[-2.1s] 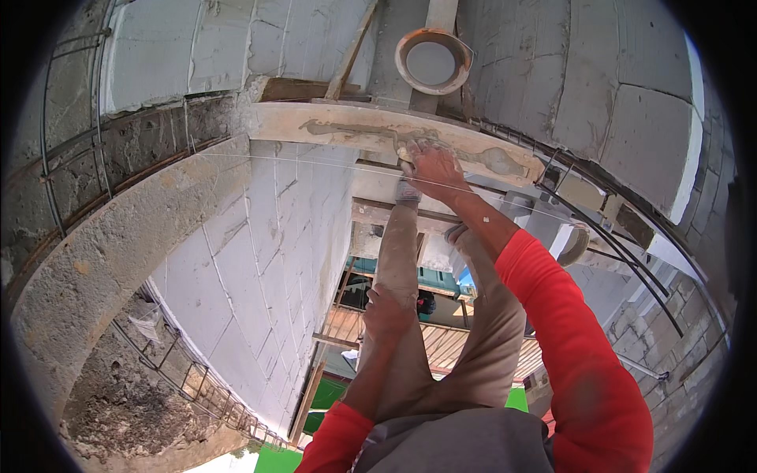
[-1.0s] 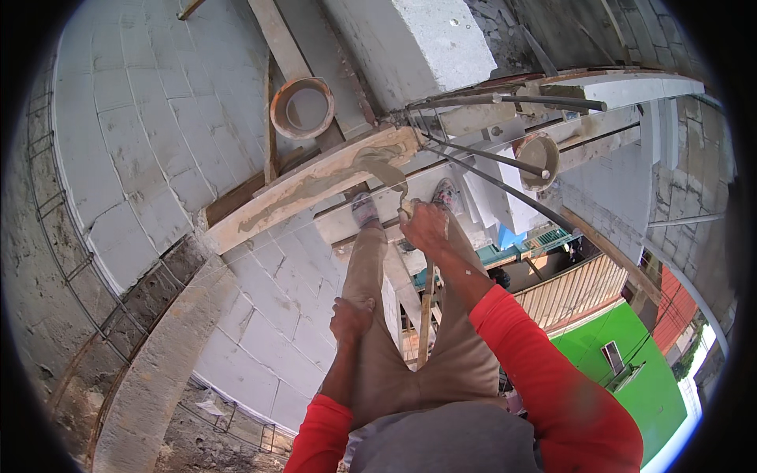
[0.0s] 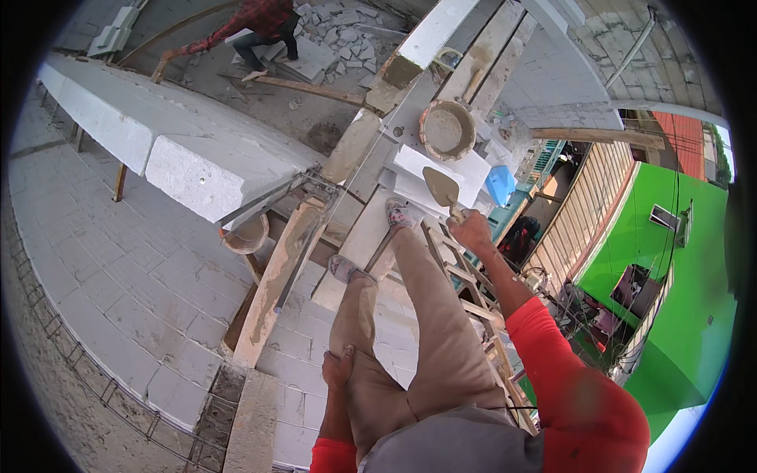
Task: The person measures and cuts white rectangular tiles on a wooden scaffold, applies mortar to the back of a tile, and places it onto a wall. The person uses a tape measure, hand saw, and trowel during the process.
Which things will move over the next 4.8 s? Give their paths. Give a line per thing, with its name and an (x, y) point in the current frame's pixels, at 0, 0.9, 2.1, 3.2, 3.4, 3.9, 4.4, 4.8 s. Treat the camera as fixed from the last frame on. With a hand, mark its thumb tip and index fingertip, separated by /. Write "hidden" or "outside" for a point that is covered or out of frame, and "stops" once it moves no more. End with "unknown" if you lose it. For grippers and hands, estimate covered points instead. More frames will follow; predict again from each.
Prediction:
wooden-handled trowel: (446, 194) (408, 324) stops
orange mortar bucket: (447, 129) (447, 129) (514, 157) (412, 313) (409, 317) (417, 309) stops
long white block: (471, 166) (471, 166) (471, 166) (471, 166) (471, 166) (471, 166) (447, 134) (442, 128)
left hand: (354, 347)/(331, 354) (353, 322)/(316, 327) (320, 336)/(322, 338) (307, 269)/(298, 271) (309, 265)/(305, 266) (399, 195)/(396, 193) (441, 167)/(441, 158) (440, 168)/(440, 159)
right hand: (449, 223)/(460, 221) (470, 201)/(472, 204) (535, 162)/(530, 168) (417, 332)/(409, 336) (409, 336)/(404, 341) (472, 226)/(477, 230) (444, 124)/(449, 131) (443, 124)/(449, 131)

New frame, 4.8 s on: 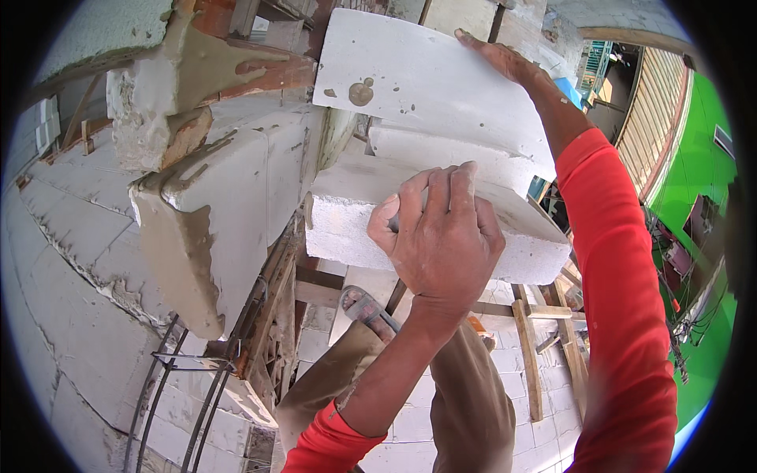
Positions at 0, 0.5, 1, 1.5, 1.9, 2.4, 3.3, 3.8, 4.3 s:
long white block: (434, 85) (452, 102) (614, 133) outside outside outside outside (238, 448) (238, 433)
left hand: (467, 201)/(465, 172) (475, 197)/(478, 173) (482, 222)/(468, 184) (300, 471)/(296, 458) outside outside (510, 458)/(514, 453) (539, 459)/(546, 452) (531, 466)/(539, 459)
right hand: (460, 42)/(478, 52) (493, 130)/(493, 84) (649, 219)/(670, 122) unknown

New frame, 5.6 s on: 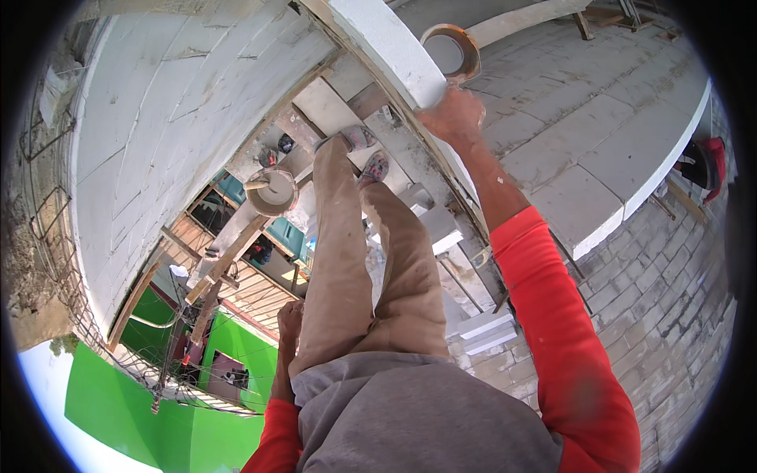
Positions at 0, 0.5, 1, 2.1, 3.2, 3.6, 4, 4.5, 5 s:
long white block: (416, 80) (438, 104) (430, 109) (430, 106) (440, 120) (449, 130) (446, 126) (442, 122) (438, 114)
left hand: (300, 302)/(305, 302) (264, 248)/(268, 245) (356, 10)/outside (346, 5)/outside (445, 131)/(449, 105) (447, 129)/(452, 109) (451, 134)/(454, 113) (444, 127)/(448, 107) (435, 108)/(434, 85)
right hand: (426, 116)/(451, 93) (417, 125)/(454, 92) (466, 236)/(462, 233) (479, 204)/(496, 197) (454, 200)/(439, 201) (465, 191)/(449, 192) (452, 184)/(448, 196) (449, 185)/(448, 186) (436, 172)/(433, 162)

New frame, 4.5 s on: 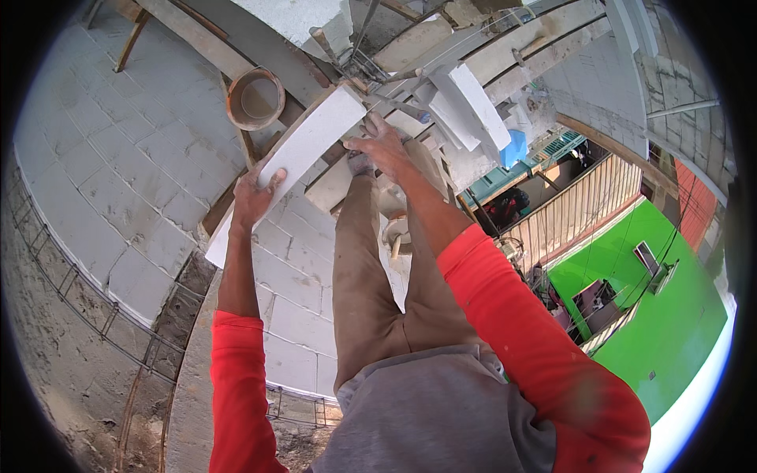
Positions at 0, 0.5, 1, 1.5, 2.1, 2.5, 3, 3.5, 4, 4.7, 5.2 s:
long white block: (284, 166) (286, 154) (293, 154) (271, 179) (268, 184) (267, 174) (265, 165) (265, 174) (264, 186) (273, 181) (273, 177)
left hand: (283, 171)/(272, 156) (273, 177)/(261, 167) (281, 175)/(272, 162) (285, 172)/(255, 161) (239, 209)/(257, 207) (275, 224)/(281, 206) (269, 204)/(268, 204) (280, 211)/(280, 206) (259, 194)/(271, 197) (253, 198)/(267, 197) (252, 213)/(271, 207)
right hand: (349, 143)/(371, 116) (357, 129)/(351, 126) (364, 148)/(359, 148) (349, 159)/(355, 152) (298, 151)/(289, 119) (321, 153)/(283, 123) (322, 143)/(285, 118) (324, 145)/(284, 121) (287, 153)/(289, 124) (299, 128)/(302, 112) (309, 166)/(320, 157)

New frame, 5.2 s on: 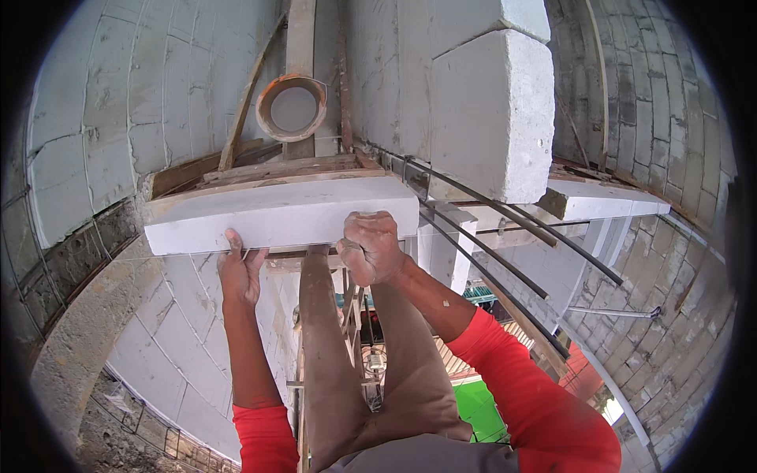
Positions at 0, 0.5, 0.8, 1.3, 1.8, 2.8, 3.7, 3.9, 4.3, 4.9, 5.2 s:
left hand: (230, 230)/(244, 232) (219, 231)/(234, 230) (218, 230)/(228, 226) (219, 229)/(227, 223) (220, 228)/(229, 223) (222, 229)/(231, 224) (221, 227)/(230, 223) (219, 226)/(230, 221) (223, 221)/(233, 217) (234, 220)/(245, 216) (264, 210)/(255, 216)
right hand: (344, 248)/(362, 248) (347, 230)/(361, 230) (300, 257)/(298, 219) (305, 237)/(286, 205) (311, 239)/(290, 204) (312, 248)/(291, 201) (310, 260)/(295, 213) (309, 293)/(303, 256) (352, 336)/(351, 315) (372, 221)/(376, 215) (345, 148)/(359, 166)

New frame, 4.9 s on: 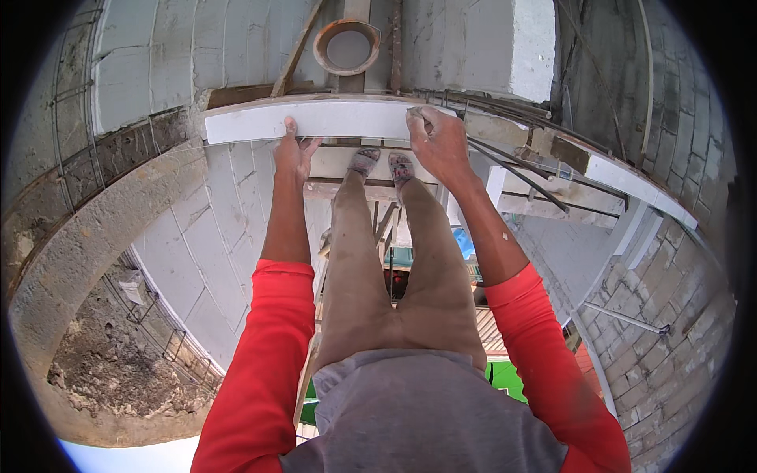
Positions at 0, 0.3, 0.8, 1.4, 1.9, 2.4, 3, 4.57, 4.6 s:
long white block: (331, 121) (334, 118) (386, 112) (391, 110) (341, 100) (323, 119) (325, 117) (336, 112) (337, 112)
left hand: (292, 116)/(300, 121) (321, 110)/(310, 122) (321, 107)/(302, 128) (321, 108)/(312, 118) (331, 110)/(310, 132) (326, 120)/(316, 132) (326, 116)/(309, 126) (337, 236)/(334, 241) (331, 238)/(330, 243)
right hand: (415, 121)/(419, 122) (400, 72)/(410, 90) (415, 87)/(427, 93) (412, 59)/(426, 67) (424, 92)/(437, 87) (435, 85)/(436, 89) (402, 144)/(410, 125) (410, 145)/(415, 110) (409, 145)/(416, 114)

